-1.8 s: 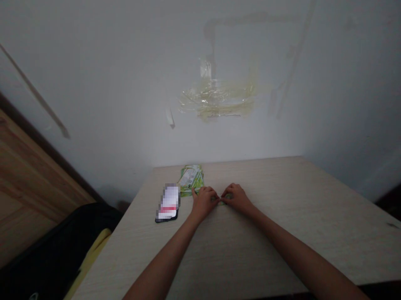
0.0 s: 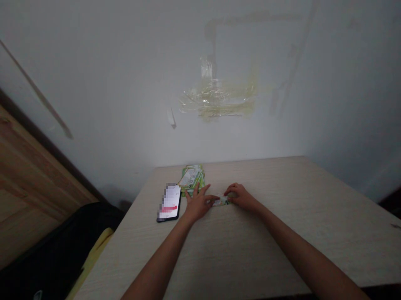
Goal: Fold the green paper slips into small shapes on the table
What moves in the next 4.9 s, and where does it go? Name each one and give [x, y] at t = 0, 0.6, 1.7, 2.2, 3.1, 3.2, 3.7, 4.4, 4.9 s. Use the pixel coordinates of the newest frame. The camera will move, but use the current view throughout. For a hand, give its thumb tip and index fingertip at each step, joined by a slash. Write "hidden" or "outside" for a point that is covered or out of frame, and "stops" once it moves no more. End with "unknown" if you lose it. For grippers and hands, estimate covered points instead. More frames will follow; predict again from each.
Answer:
left hand: [214, 203]/[219, 199] [211, 203]/[218, 198] [219, 209]/[221, 203] [222, 208]/[227, 204] [222, 207]/[226, 201] stops
right hand: [229, 200]/[225, 196] [232, 199]/[225, 196] [230, 196]/[225, 193] [230, 196]/[228, 195] [229, 198]/[228, 196] [228, 197]/[227, 196] [227, 192]/[225, 190] [227, 194]/[224, 189] [227, 197]/[224, 189]

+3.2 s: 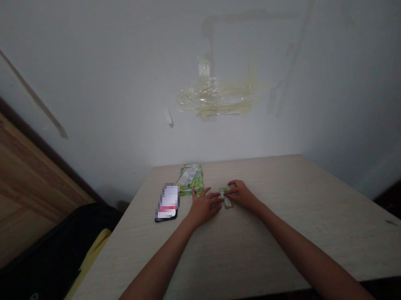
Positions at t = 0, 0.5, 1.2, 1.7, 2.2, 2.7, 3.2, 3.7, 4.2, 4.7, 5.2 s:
left hand: [220, 207]/[225, 200] [220, 207]/[225, 201] [220, 207]/[225, 200] [221, 207]/[224, 199] [221, 207]/[225, 199] [221, 207]/[225, 199] [221, 207]/[225, 199] [219, 205]/[222, 200] [219, 203]/[214, 191] [217, 202]/[214, 192] [218, 201]/[217, 189]
right hand: [227, 196]/[226, 195] [225, 191]/[223, 189] [225, 193]/[223, 188] [226, 196]/[223, 188] [227, 199]/[224, 189] [228, 204]/[224, 188] [229, 208]/[224, 189] [228, 202]/[225, 194] [229, 199]/[225, 196] [228, 197]/[226, 195] [229, 193]/[228, 191]

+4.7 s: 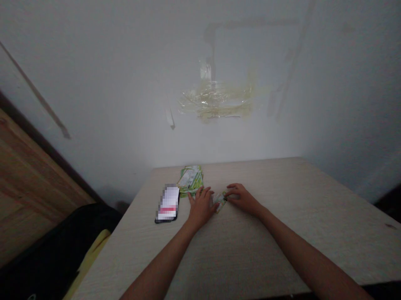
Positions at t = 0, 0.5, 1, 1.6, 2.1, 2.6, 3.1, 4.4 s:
folded green and white paper slip: [221, 201] [222, 199] [224, 189] [220, 194] [221, 197] [220, 200] stops
right hand: [228, 199]/[226, 197] [229, 195]/[228, 193] [232, 190]/[232, 190] [228, 200]/[225, 199] [227, 200]/[222, 198] [227, 201]/[222, 200] [229, 195]/[228, 194] [230, 196]/[228, 195]

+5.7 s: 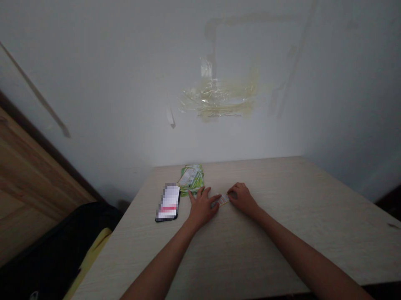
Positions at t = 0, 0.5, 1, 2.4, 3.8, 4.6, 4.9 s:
right hand: [230, 195]/[228, 193] [230, 196]/[228, 195] [229, 201]/[224, 199] [223, 204]/[223, 204] [222, 205]/[222, 201] [223, 203]/[222, 198] [225, 202]/[222, 198]

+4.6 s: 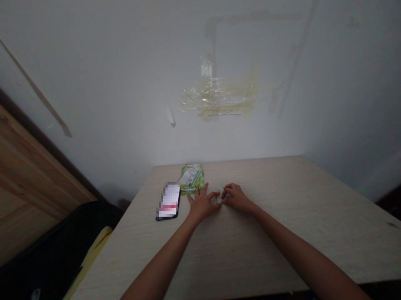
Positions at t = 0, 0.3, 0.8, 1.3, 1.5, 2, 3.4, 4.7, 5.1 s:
left hand: [221, 206]/[218, 193] [221, 206]/[218, 193] [221, 205]/[218, 193] [221, 205]/[218, 193] [221, 205]/[218, 192] [222, 203]/[218, 193] [217, 201]/[216, 192] [218, 198]/[218, 193] [218, 197]/[219, 193]

